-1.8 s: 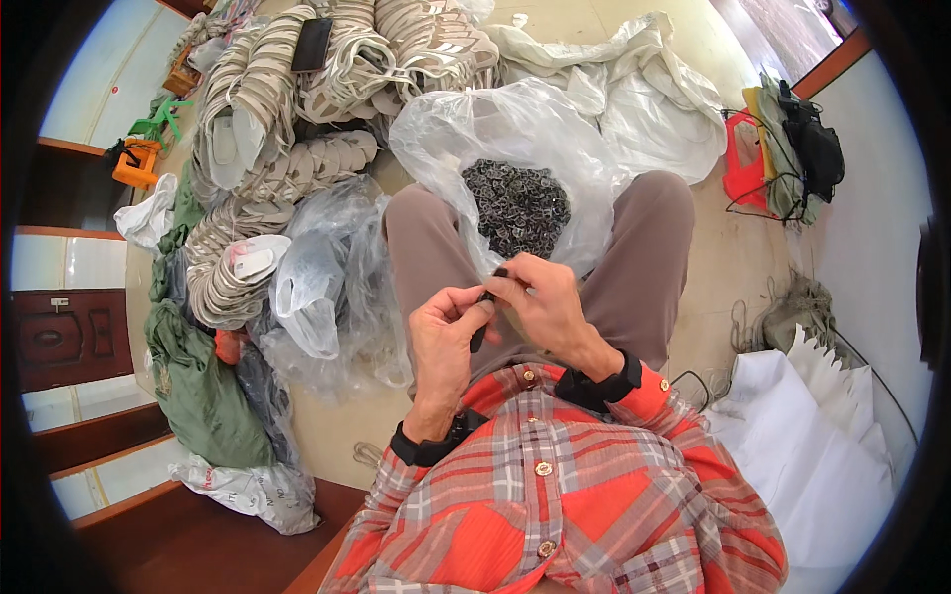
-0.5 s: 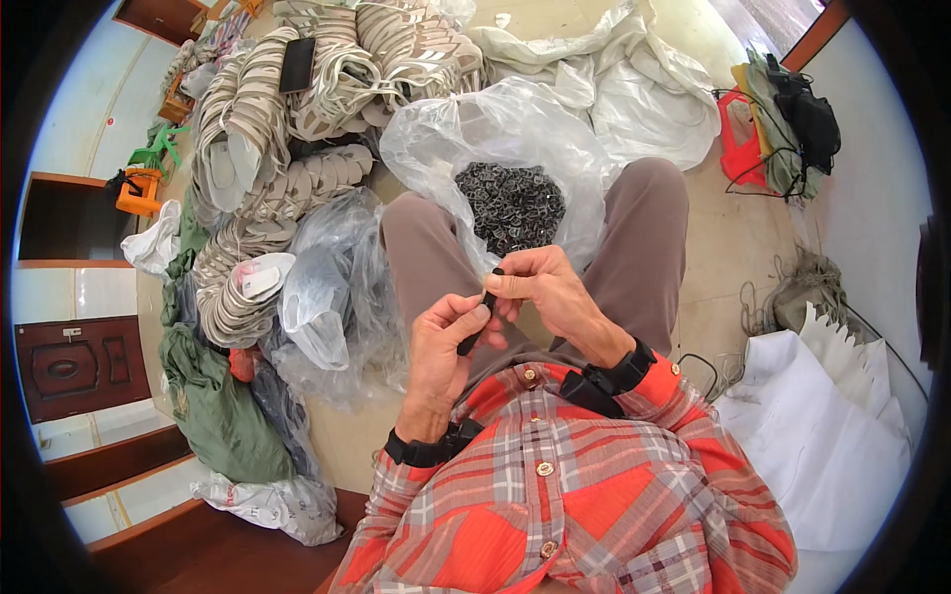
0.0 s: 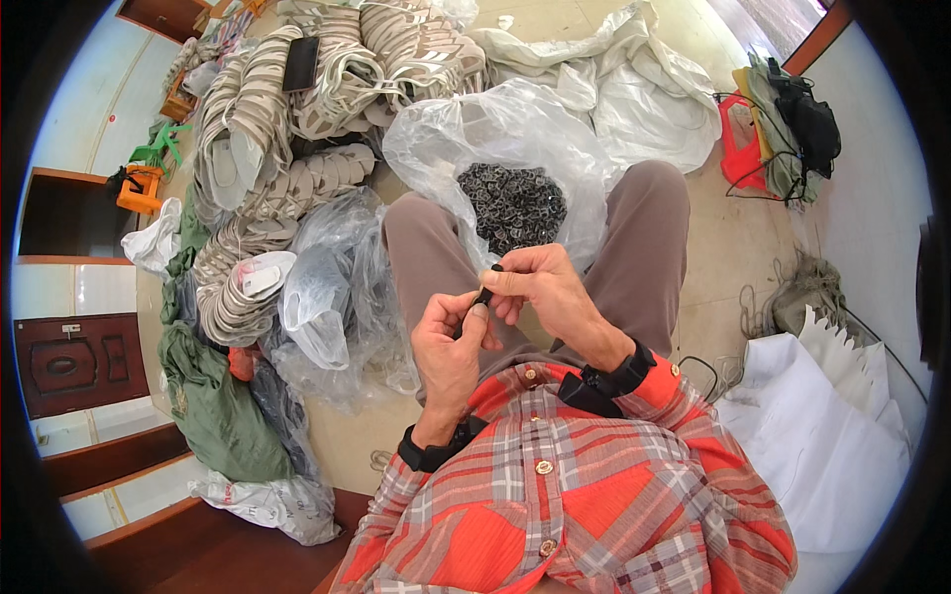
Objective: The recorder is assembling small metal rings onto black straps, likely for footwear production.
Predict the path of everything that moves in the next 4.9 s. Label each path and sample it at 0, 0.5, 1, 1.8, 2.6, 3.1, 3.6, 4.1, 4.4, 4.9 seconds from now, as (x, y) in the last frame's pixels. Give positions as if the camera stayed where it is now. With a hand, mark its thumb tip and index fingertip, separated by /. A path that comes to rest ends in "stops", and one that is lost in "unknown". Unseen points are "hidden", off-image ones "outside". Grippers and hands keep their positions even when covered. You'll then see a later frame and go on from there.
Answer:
black strap with metal buckle: (484, 297) (486, 296) (489, 292) (489, 293) (479, 321) (485, 338) (486, 321) (506, 278) (470, 281) (469, 296)
left hand: (479, 305)/(482, 302) (481, 302)/(481, 302) (490, 293)/(483, 300) (491, 292)/(490, 296) (482, 325)/(472, 321) (480, 341)/(477, 332) (477, 338)/(475, 317) (472, 321)/(469, 269) (470, 297)/(474, 273) (478, 304)/(483, 288)
right hand: (487, 273)/(490, 291) (491, 277)/(493, 289) (491, 278)/(498, 287) (495, 272)/(500, 282) (503, 340)/(497, 319) (515, 365)/(502, 348) (521, 355)/(511, 343) (504, 294)/(492, 274) (502, 297)/(482, 263) (491, 286)/(482, 275)

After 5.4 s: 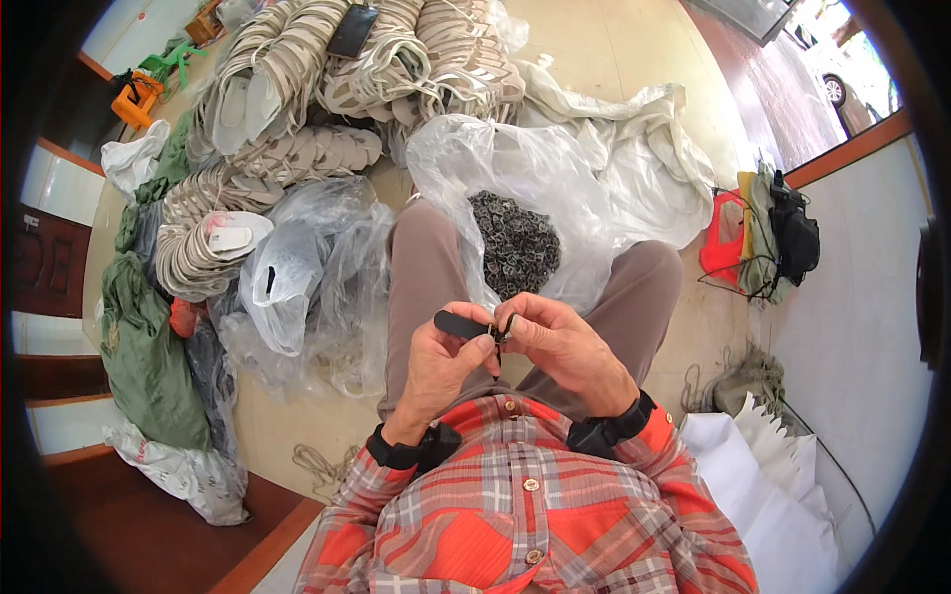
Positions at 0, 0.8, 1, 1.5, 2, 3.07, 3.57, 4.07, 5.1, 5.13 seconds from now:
black strap with metal buckle: (478, 330) (491, 359) (487, 360) (472, 345) (473, 340) (219, 326) hidden hidden hidden hidden
left hand: (489, 339)/(487, 318) (502, 370)/(504, 344) (501, 370)/(503, 344) (490, 366)/(490, 333) (467, 342)/(459, 316) (223, 328)/(225, 323) (323, 321)/(323, 323) (339, 300)/(335, 302) (306, 305)/(302, 305) (299, 306)/(296, 306)
right hand: (515, 318)/(503, 323) (519, 366)/(518, 345) (517, 362)/(516, 347) (490, 356)/(498, 360) (485, 325)/(485, 342) (456, 348)/(457, 354) (479, 330)/(479, 337) (498, 309)/(496, 316) (520, 247)/(527, 242) (516, 246)/(523, 243)

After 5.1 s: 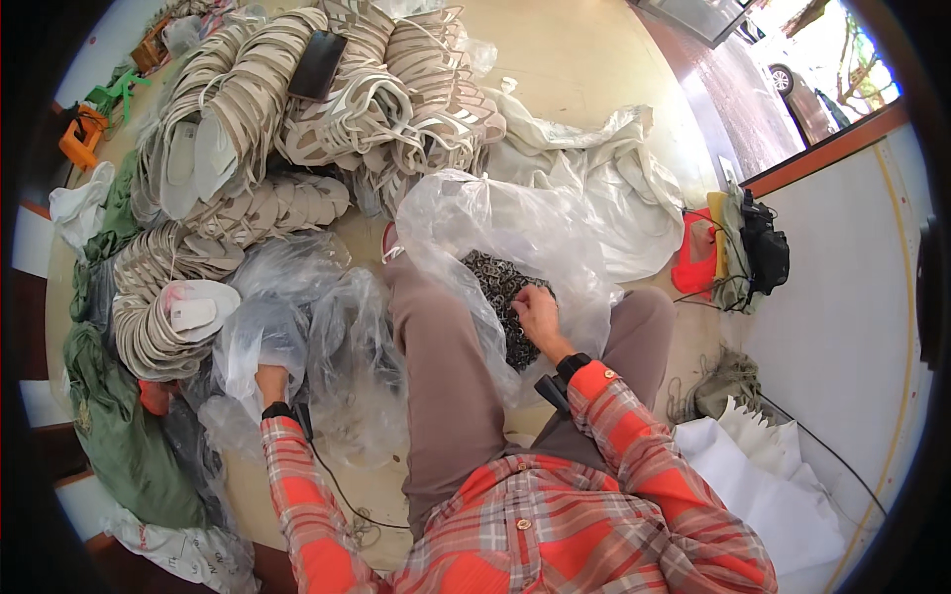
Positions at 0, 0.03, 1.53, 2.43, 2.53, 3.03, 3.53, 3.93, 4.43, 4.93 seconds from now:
black strap: hidden hidden (516, 409) (539, 434) (536, 438) (537, 440) (534, 444) (526, 451) (524, 450) (530, 461)
small metal buckle: hidden hidden hidden (505, 414) (503, 423) (509, 432) (518, 440) (530, 454) (533, 452) (544, 459)
left hand: (281, 371)/(276, 370) (274, 373)/(270, 371) (536, 426)/(536, 422) (491, 425)/(490, 410) (495, 428)/(494, 411) (502, 433)/(505, 415) (513, 444)/(519, 428) (520, 456)/(529, 438) (522, 458)/(523, 438) (538, 470)/(544, 451)
right hand: (514, 302)/(520, 295) (509, 301)/(516, 296) (534, 426)/(540, 407) (548, 435)/(536, 424) (545, 441)/(532, 434) (552, 444)/(539, 442) (552, 449)/(540, 445) (545, 454)/(537, 452) (551, 452)/(552, 433) (555, 457)/(564, 437)

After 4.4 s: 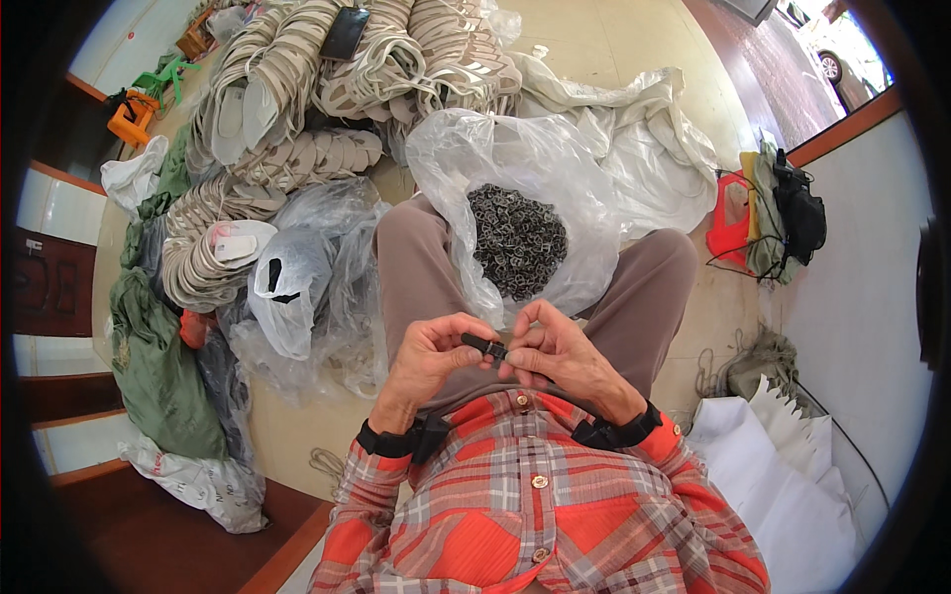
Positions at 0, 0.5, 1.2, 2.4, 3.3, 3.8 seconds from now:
black strap: (486, 346) (490, 358) (488, 350) (507, 330) (511, 326) (524, 313)
small metal buckle: (496, 350) (506, 359) (498, 344) (504, 333) hidden hidden
left hand: (483, 354)/(489, 334) (500, 371)/(506, 349) (494, 355)/(490, 341) (501, 346)/(493, 331) (502, 330)/(507, 318) (513, 326)/(519, 316)
right hand: (514, 351)/(518, 332) (519, 359)/(530, 338) (513, 352)/(513, 329) (513, 318)/(515, 314) (505, 336)/(515, 325) (528, 297)/(529, 313)

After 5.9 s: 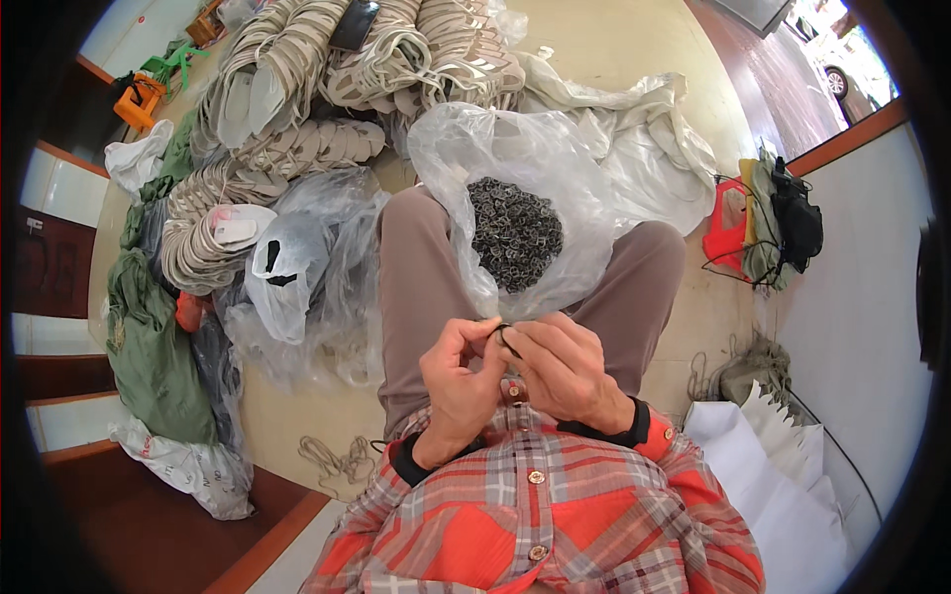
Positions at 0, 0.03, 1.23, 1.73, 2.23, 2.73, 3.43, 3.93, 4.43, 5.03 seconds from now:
black strap: (504, 336) (505, 338) (497, 332) (511, 323) (497, 315) (496, 325) (475, 328) (480, 330) (482, 338) (475, 352)
small metal buckle: hidden hidden (494, 342) (493, 328) (493, 312) (493, 325) (497, 329) (501, 332) hidden hidden
left hand: (503, 332)/(498, 323) (503, 334)/(498, 324) (484, 345)/(487, 324) (487, 333)/(498, 316) (485, 320)/(486, 296) (490, 330)/(497, 309) (496, 343)/(497, 318) (498, 342)/(500, 321) (503, 349)/(505, 328) (498, 359)/(500, 321)
right hand: (519, 353)/(514, 333) (521, 357)/(515, 334) (519, 387)/(509, 362) (515, 336)/(507, 305) (504, 331)/(507, 318) (509, 327)/(511, 297) (502, 325)/(500, 317) (510, 334)/(511, 325) (513, 335)/(515, 318) (493, 358)/(506, 361)

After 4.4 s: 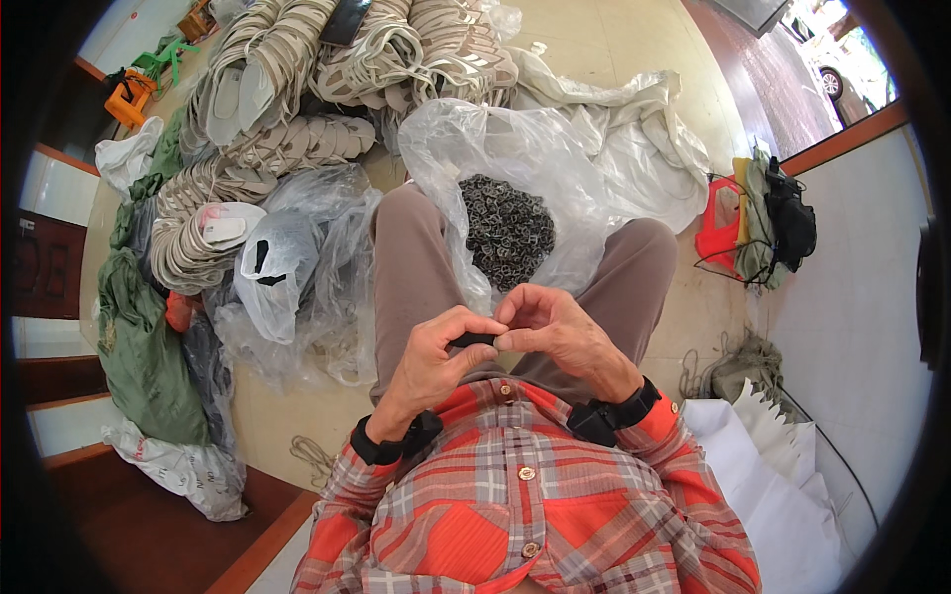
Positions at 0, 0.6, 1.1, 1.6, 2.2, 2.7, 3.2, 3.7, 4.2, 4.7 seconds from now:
black strap: (474, 340) (466, 354) (477, 323) (483, 322) (456, 321) (311, 289) (371, 262) hidden hidden hidden
small metal buckle: hidden hidden hidden (484, 325) (453, 313) hidden hidden hidden hidden hidden
black strap: hidden hidden hidden hidden hidden hidden hidden hidden (252, 313) (475, 235)
left hand: (495, 351)/(497, 329) (489, 361)/(492, 322) (435, 309)/(443, 294) (466, 305)/(466, 324) (435, 284)/(458, 291) (307, 288)/(321, 294) (363, 273)/(363, 272) (286, 269)/(289, 272) (248, 316)/(259, 319) (464, 250)/(469, 233)
right hand: (505, 338)/(507, 319) (485, 361)/(497, 363) (494, 335)/(483, 329) (491, 314)/(482, 308) (463, 330)/(455, 339) (465, 335)/(464, 346) (487, 310)/(485, 318) (543, 236)/(542, 240) (533, 237)/(533, 230) (530, 234)/(533, 226)

